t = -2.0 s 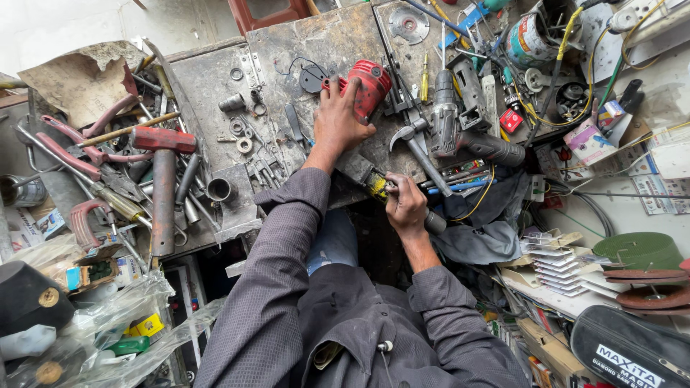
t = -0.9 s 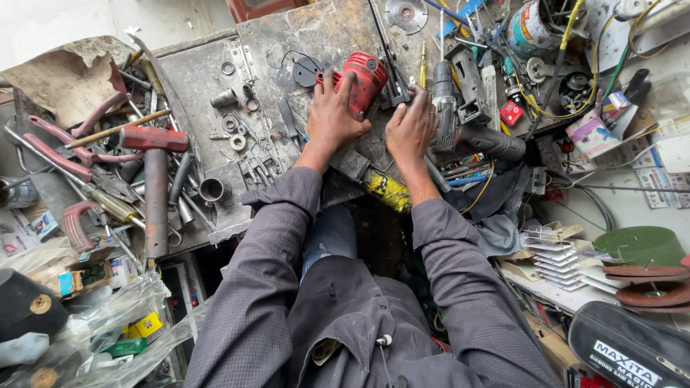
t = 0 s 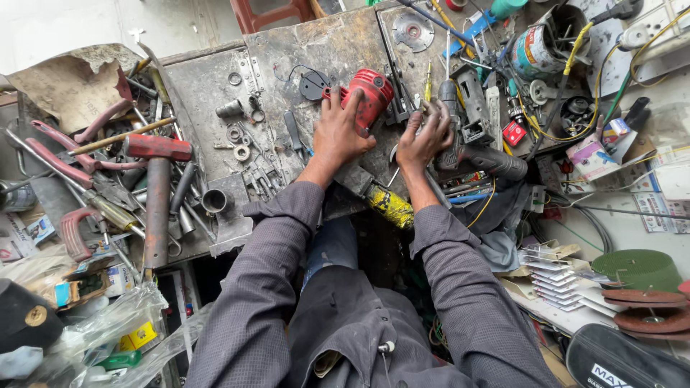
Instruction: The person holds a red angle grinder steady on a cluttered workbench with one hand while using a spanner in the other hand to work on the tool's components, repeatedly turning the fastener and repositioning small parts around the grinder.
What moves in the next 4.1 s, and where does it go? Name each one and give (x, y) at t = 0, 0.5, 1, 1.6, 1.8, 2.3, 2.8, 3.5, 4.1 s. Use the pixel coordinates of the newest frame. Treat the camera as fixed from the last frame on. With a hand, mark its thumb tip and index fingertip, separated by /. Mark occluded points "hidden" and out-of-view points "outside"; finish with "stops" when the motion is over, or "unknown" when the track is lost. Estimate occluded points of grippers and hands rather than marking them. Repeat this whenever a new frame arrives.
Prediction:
dark grey cloth rag: hidden hidden (332, 216) (421, 211) (423, 194) (403, 184) (401, 175) (398, 193) (389, 189)
right hand: (419, 107)/(427, 97) (399, 164)/(403, 170) (323, 217)/(334, 205) (457, 206)/(461, 200) (444, 183)/(450, 172) (390, 164)/(387, 166) (400, 161)/(399, 167) (388, 188)/(398, 183) (385, 194)/(390, 189)

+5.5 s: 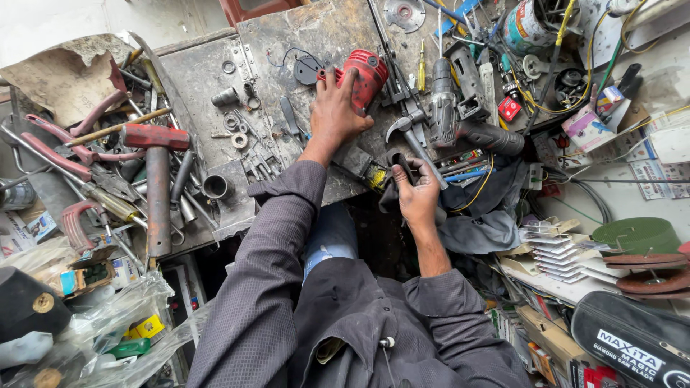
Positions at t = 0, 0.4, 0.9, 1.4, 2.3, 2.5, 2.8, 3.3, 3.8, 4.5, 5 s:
dark grey cloth rag: (396, 183) (377, 186) (372, 181) (375, 155) (384, 168) (383, 157) (390, 155) (437, 146) (434, 137) stops
small metal hex key: (393, 152) (393, 152) (393, 152) (393, 152) (393, 152) (393, 152) (393, 152) (393, 152) (392, 148) (383, 200) (376, 200)
right hand: (395, 165)/(399, 162) (392, 175)/(396, 158) (396, 160)/(391, 161) (402, 122)/(403, 113) (393, 106)/(407, 86) (400, 104)/(407, 102) (393, 144)/(406, 135) (447, 123)/(457, 123) (388, 150)/(392, 153) (376, 190)/(381, 187) (373, 196)/(372, 194)

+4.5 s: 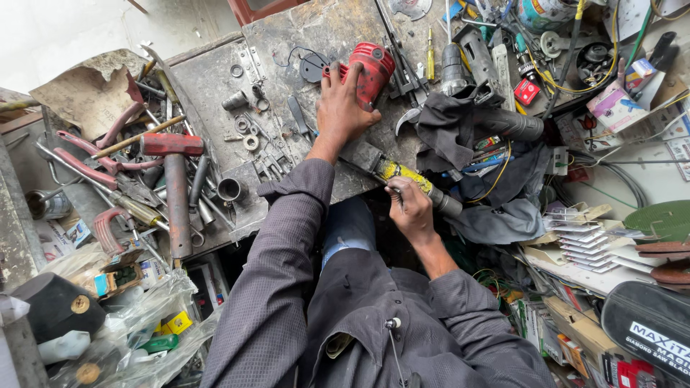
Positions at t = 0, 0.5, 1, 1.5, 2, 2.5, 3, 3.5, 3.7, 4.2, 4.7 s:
small metal hex key: (397, 194) (390, 194) (397, 198) (387, 189) (393, 197) (394, 181) (391, 169) (395, 163) (404, 161) (407, 183) (391, 197)
right hand: (390, 184)/(394, 181) (387, 190)/(385, 188) (389, 185)/(391, 183) (392, 194)/(383, 189) (386, 184)/(388, 184) (391, 175)/(390, 176) (401, 152)/(392, 159) (397, 145)/(393, 156) (395, 155)/(397, 161) (397, 178)/(401, 175) (384, 191)/(387, 187)

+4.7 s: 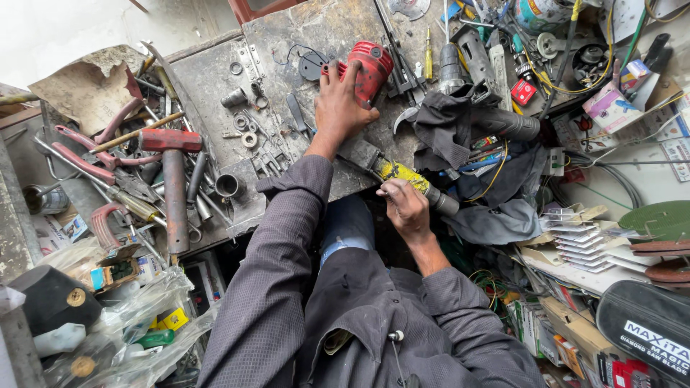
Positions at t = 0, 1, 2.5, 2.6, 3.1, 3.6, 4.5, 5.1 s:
small metal hex key: (388, 195) (398, 179) (412, 157) (406, 163) (400, 169) (388, 168) (396, 170) (394, 168)
left hand: (373, 116)/(356, 65) (373, 116)/(357, 65) (369, 116)/(352, 66) (369, 116)/(352, 66) (371, 116)/(353, 63) (371, 117)/(354, 65) (372, 105)/(351, 63) (378, 168)/(384, 145)
right hand: (382, 189)/(384, 186) (389, 174)/(392, 172) (405, 153)/(408, 154) (401, 158)/(404, 155) (395, 166)/(397, 160) (392, 173)/(388, 165) (390, 165)/(395, 163) (391, 165)/(396, 163)

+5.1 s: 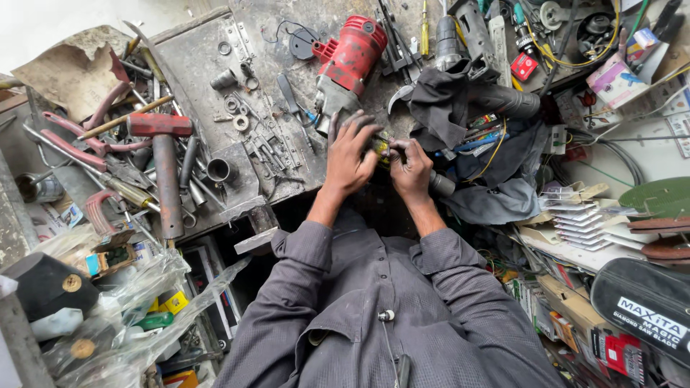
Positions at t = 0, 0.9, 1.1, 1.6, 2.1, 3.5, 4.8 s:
dark grey cloth rag: (442, 106) (436, 103) (438, 110) (357, 156) (377, 155) (373, 127) (382, 104)
left hand: (374, 150)/(380, 126) (396, 154)/(388, 135) (397, 154)/(391, 135) (390, 152)/(388, 125) (387, 151)/(389, 132) (368, 115)/(354, 58) (359, 114)/(353, 64)
right hand: (388, 146)/(393, 144) (430, 109)/(446, 76) (453, 100)/(457, 77) (359, 147)/(373, 140) (387, 149)/(397, 140) (395, 95)/(400, 117) (388, 62)/(398, 78)

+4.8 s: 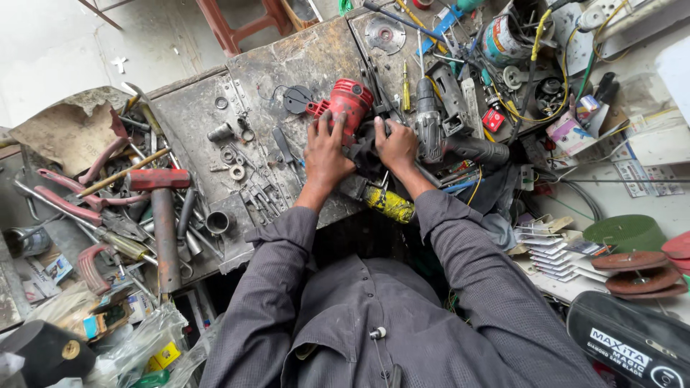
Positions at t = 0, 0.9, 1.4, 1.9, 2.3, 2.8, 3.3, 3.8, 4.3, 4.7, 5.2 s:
dark grey cloth rag: (369, 149) (417, 149) (417, 149) (417, 149) (417, 149) (417, 149) (417, 149) (417, 149) (417, 149) (413, 170) (358, 176)
small metal hex key: hidden (386, 167) (389, 178) (378, 185) (375, 183) (373, 180) (375, 181) (381, 184) hidden hidden hidden
left hand: (348, 159)/(342, 115) (356, 146)/(342, 107) (357, 146)/(343, 107) (358, 147)/(342, 107) (357, 146)/(341, 106) (357, 146)/(341, 107) (359, 145)/(344, 106) (378, 201)/(372, 166) (385, 197)/(364, 166) (384, 195)/(364, 167) (370, 173)/(375, 152)
right hand: (374, 113)/(383, 126) (391, 157)/(400, 158) (390, 168)/(396, 168) (383, 189)/(384, 183) (386, 195)/(380, 186) (386, 192)/(379, 186) (387, 193)/(378, 184) (385, 185)/(390, 180) (410, 160)/(429, 131) (426, 182)/(431, 162) (361, 170)/(371, 170)

